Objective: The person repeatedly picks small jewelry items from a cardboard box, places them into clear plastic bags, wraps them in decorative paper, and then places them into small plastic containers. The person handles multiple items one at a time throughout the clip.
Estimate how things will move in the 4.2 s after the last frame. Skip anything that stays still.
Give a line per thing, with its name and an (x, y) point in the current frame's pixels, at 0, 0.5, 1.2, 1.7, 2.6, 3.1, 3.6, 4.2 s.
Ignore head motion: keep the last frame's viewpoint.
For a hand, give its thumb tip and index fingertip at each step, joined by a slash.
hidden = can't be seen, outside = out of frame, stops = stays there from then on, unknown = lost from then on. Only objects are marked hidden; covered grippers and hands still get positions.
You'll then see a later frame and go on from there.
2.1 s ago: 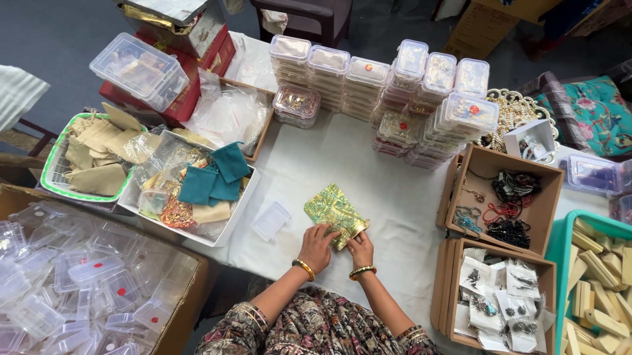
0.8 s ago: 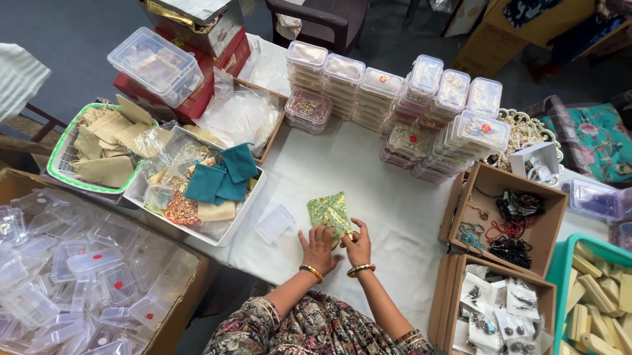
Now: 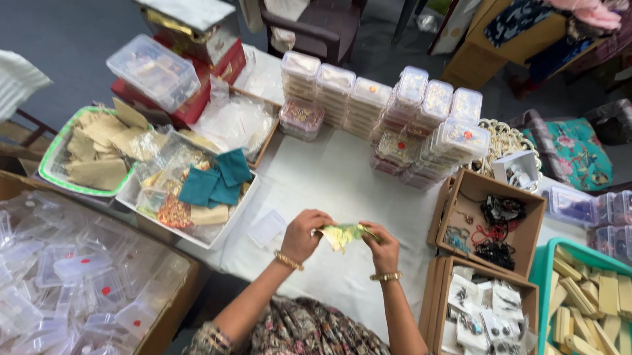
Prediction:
green and gold foil pouch: (344, 235) (350, 231) (342, 235) (331, 248) (344, 253) (341, 248) (342, 243) (348, 245)
left hand: (324, 228)/(333, 223) (328, 227)/(330, 227) (325, 233)/(319, 207) (307, 252)/(308, 248) (326, 258)/(344, 233) (334, 235)/(341, 240) (339, 241)/(340, 234) (345, 251)/(344, 236)
right hand: (364, 234)/(362, 231) (373, 230)/(375, 222) (353, 238)/(353, 234) (351, 258)/(351, 256) (354, 255)/(355, 243) (347, 255)/(345, 249) (349, 252)/(358, 240) (353, 251)/(355, 242)

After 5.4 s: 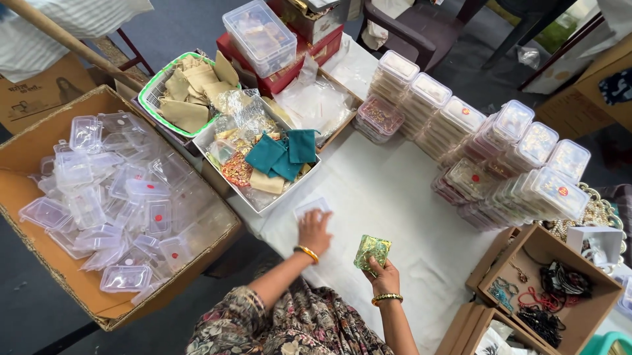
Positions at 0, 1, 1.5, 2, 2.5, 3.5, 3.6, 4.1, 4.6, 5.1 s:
green and gold foil pouch: (372, 253) (391, 260) (373, 251) (365, 251) (362, 257) (361, 256) (361, 256) (361, 261) (379, 248) (470, 174)
small clear container with red sticker: (312, 208) (369, 236) (365, 244) (365, 245) (365, 251) (361, 255) (361, 255) (361, 260) (379, 247) (471, 174)
left hand: (333, 237)/(331, 212) (364, 245)/(358, 215) (354, 262)/(351, 226) (360, 243)/(356, 241) (359, 246)/(356, 239) (344, 234)/(352, 227) (348, 247)/(358, 236) (346, 257)/(363, 247) (366, 247)/(364, 227) (460, 172)/(453, 156)
right hand: (371, 257)/(369, 253) (392, 267)/(394, 259) (377, 259)/(378, 247) (364, 258)/(372, 247) (372, 259)/(373, 257) (361, 278)/(368, 266) (357, 280)/(365, 268) (357, 276)/(367, 259) (380, 266)/(405, 251) (388, 280)/(423, 256)

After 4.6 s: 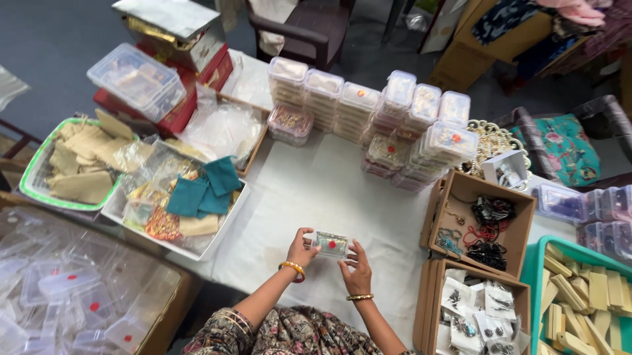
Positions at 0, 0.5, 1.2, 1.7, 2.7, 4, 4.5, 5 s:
green and gold foil pouch: (331, 245) (384, 146) stops
small clear container with red sticker: (330, 245) (384, 146) stops
black beaded necklace: (487, 254) (487, 254) (487, 254) (479, 241) (500, 229) (312, 226) (302, 224) (298, 215)
left hand: (320, 248)/(313, 231) (375, 148)/(364, 135) (353, 196)/(349, 183) (290, 244)/(290, 237) (341, 236)/(344, 228) (311, 231)/(319, 212) (309, 223)/(311, 229) (303, 208)/(315, 211)
right hand: (337, 262)/(354, 238) (350, 271)/(374, 235) (354, 270)/(376, 234) (477, 231)/(477, 226) (532, 219)/(537, 206) (321, 230)/(322, 216) (315, 235)/(312, 221) (315, 234)/(315, 227)

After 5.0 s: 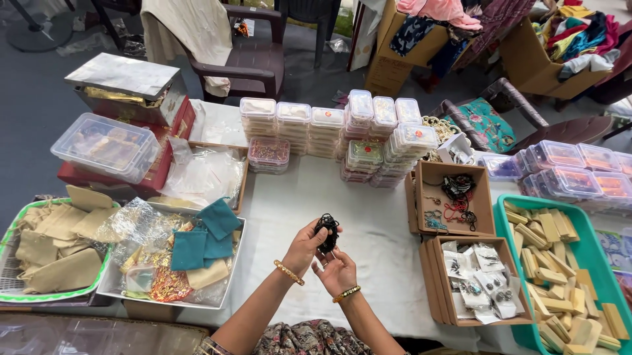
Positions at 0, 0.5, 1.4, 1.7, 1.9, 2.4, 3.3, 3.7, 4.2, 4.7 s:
black beaded necklace: (326, 235) (338, 233) (330, 249) (332, 252) (333, 258) (328, 265) (319, 278) (319, 274) (339, 276) (356, 281)
small clear plastic bag: hidden hidden hidden hidden hidden hidden hidden (205, 169) (318, 250) (333, 255)
left hand: (326, 227)/(336, 227) (335, 240)/(334, 234) (317, 232)/(322, 222) (323, 243)/(327, 231) (325, 241)/(323, 227) (320, 247)/(323, 237) (234, 187)/(232, 180) (225, 179)/(226, 180) (310, 233)/(307, 226) (314, 256)/(323, 255)
right hand: (333, 251)/(330, 244) (342, 237)/(332, 231) (337, 238)/(323, 229) (337, 239)/(328, 236) (336, 242)/(326, 232) (329, 240)/(314, 232) (330, 264)/(315, 258) (330, 259)/(315, 255) (351, 264)/(337, 259) (366, 271)/(353, 267)

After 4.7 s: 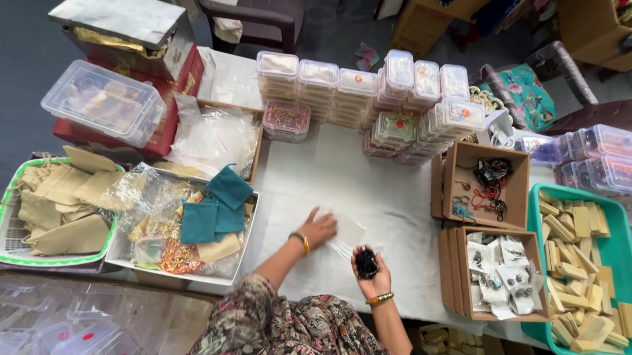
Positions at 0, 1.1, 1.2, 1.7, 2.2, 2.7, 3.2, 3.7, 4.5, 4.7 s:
black beaded necklace: (366, 263) (361, 268) (360, 268) (360, 271) (353, 253) (350, 250) (343, 238) (336, 222) (336, 227) (335, 233)
small clear plastic bag: (344, 235) (332, 218) (333, 217) (337, 217) (335, 220) (336, 221) (333, 221) (336, 220) (338, 224) (335, 231)
left hand: (324, 234)/(334, 233) (336, 246)/(342, 235) (337, 245)/(343, 236) (340, 237)/(336, 236) (339, 238)/(336, 238) (334, 242)/(335, 241) (332, 238)/(338, 234) (338, 253)/(340, 234) (327, 205)/(331, 204) (328, 226)/(327, 218)
right hand: (378, 254)/(365, 248) (375, 257)/(361, 251) (374, 257)/(361, 251) (373, 260)/(360, 254) (366, 242)/(354, 238) (363, 239)/(352, 237) (355, 243)/(353, 236) (359, 251)/(363, 241) (368, 213)/(365, 213) (349, 222)/(349, 213)

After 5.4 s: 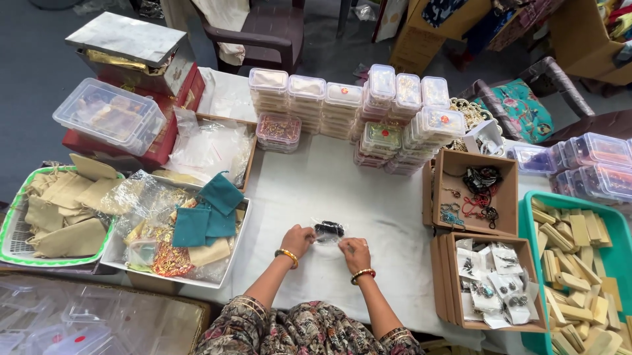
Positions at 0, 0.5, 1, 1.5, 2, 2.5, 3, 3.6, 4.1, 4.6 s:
black beaded necklace: (329, 230) (328, 235) (332, 241) (335, 240) (331, 231) (326, 228) (333, 231) (324, 238) (325, 232) (313, 228)
small clear plastic bag: (328, 233) (329, 235) (333, 238) (335, 240) (332, 226) (327, 224) (334, 226) (326, 238) (324, 231) (311, 228)
left hand: (314, 238)/(314, 237) (319, 233)/(308, 213) (326, 239)/(323, 228) (336, 234)/(335, 230) (330, 213)/(329, 214) (327, 210)/(325, 213) (330, 245)/(338, 215) (326, 248)/(325, 203) (317, 237)/(311, 212) (305, 239)/(298, 218)
right hand: (339, 247)/(340, 244) (344, 241)/(350, 236) (338, 240)/(346, 224) (339, 245)/(338, 231) (329, 245)/(330, 228) (335, 231)/(333, 209) (331, 235)/(330, 225) (333, 236)/(338, 228) (321, 242)/(327, 226) (314, 239)/(315, 227)

